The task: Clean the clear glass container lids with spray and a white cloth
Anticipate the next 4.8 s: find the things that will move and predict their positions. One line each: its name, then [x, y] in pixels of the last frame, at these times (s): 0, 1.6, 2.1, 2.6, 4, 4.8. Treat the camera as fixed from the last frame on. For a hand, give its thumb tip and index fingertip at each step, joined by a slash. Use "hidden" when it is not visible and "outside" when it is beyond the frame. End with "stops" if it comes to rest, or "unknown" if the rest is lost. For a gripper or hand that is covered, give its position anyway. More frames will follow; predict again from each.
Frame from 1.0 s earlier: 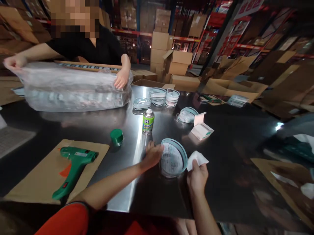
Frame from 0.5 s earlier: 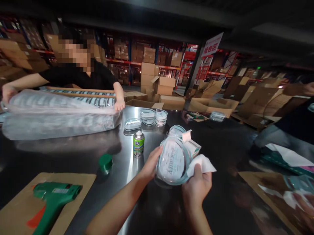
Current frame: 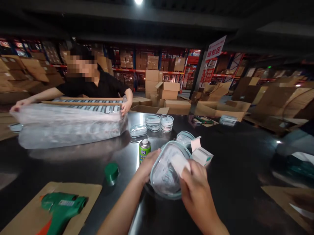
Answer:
clear oval container with teal rim: [169, 170] [171, 169] [173, 172] hidden [162, 157] [157, 155]
white cloth: [180, 164] [167, 170] [185, 150] [202, 170] [176, 180] [174, 173]
right hand: [183, 173]/[175, 173] [166, 172]/[163, 174] [187, 157]/[182, 156] [205, 179]/[201, 184] [182, 180]/[175, 179] [178, 181]/[171, 178]

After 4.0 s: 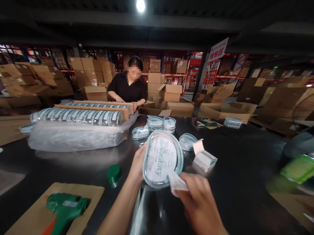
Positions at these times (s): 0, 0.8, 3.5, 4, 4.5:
clear oval container with teal rim: [163, 159] [158, 157] [161, 176] [189, 187] [177, 180]
white cloth: [177, 183] [176, 176] [179, 135] [205, 138] [212, 150]
left hand: [151, 145]/[152, 146] [149, 145]/[148, 146] [180, 180]/[169, 197] [163, 159]/[172, 149] [164, 161]/[161, 148]
right hand: [184, 183]/[176, 181] [179, 184]/[172, 180] [178, 137]/[173, 144] [203, 142]/[200, 151] [209, 160]/[200, 160]

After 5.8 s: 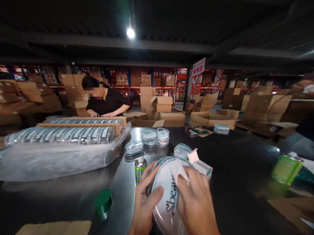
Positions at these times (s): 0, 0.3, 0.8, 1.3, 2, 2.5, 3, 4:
clear oval container with teal rim: [171, 195] [171, 195] [173, 196] [172, 196] [169, 200] [157, 183] [156, 182] [153, 181]
white cloth: [180, 172] [180, 172] [182, 168] [217, 180] [163, 183] [173, 194] [183, 207] [175, 189]
left hand: [163, 185]/[160, 166] [162, 185]/[160, 167] [160, 184]/[159, 166] [155, 178]/[157, 162] [150, 169]/[158, 164] [137, 160]/[144, 156] unknown
right hand: [183, 181]/[175, 180] [181, 181]/[173, 179] [187, 180]/[179, 177] [221, 199]/[207, 181] [167, 189]/[162, 193] unknown

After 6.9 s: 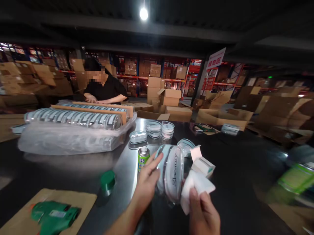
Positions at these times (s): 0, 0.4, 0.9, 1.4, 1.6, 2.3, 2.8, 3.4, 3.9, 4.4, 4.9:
clear oval container with teal rim: [169, 174] [181, 173] [185, 177] [178, 174] [177, 173] [178, 175] [173, 169] [162, 160] [154, 155] stops
white cloth: hidden [217, 184] [214, 184] [210, 180] [209, 178] [210, 178] [205, 173] [216, 184] [162, 198] [173, 180] [167, 184]
left hand: [161, 166]/[162, 155] [179, 190]/[168, 159] [168, 171]/[162, 153] [167, 171]/[154, 150] [165, 172]/[154, 151] [168, 176]/[153, 149] [153, 160]/[150, 147] [156, 159]/[143, 142] [147, 155]/[135, 139] [146, 155]/[134, 140] [148, 157]/[136, 141]

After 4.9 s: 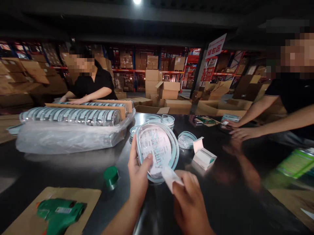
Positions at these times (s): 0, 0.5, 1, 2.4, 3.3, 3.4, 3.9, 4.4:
clear oval container with teal rim: [157, 151] [155, 149] [159, 152] [165, 154] [171, 160] [170, 160] [177, 169] [188, 183]
white cloth: [171, 178] [212, 173] [194, 174] [205, 172] [219, 162] [219, 160] [222, 157] [226, 153]
left hand: [150, 152]/[136, 136] [145, 147]/[133, 136] [147, 149]/[138, 136] [155, 151]/[148, 136] [158, 154]/[150, 138] [158, 153]/[151, 138] [164, 161]/[161, 142] [175, 176]/[175, 152]
right hand: [179, 184]/[170, 184] [195, 174]/[201, 167] [176, 174]/[180, 171] [196, 168]/[195, 163] [200, 159]/[205, 155] [198, 158]/[206, 153] [200, 156]/[206, 151] [202, 153]/[208, 150]

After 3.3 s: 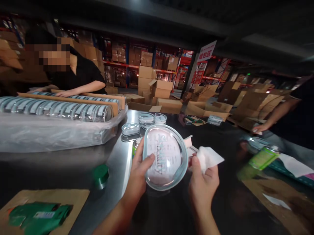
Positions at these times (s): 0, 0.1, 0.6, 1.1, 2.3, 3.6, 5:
clear oval container with teal rim: [165, 157] [165, 158] [171, 166] [181, 179] [156, 150] [176, 174] [203, 205]
white cloth: [209, 159] [208, 157] [212, 154] [215, 151] [190, 160] [195, 220] outside
left hand: [154, 152]/[146, 136] [154, 152]/[147, 136] [160, 158]/[157, 140] [170, 173]/[170, 150] [145, 148]/[139, 133] [163, 164]/[167, 148] [185, 189]/[198, 171]
right hand: [193, 157]/[196, 153] [190, 156]/[197, 150] [193, 153]/[198, 149] [194, 151]/[199, 148] [185, 157]/[185, 153] [185, 214]/[197, 221] outside

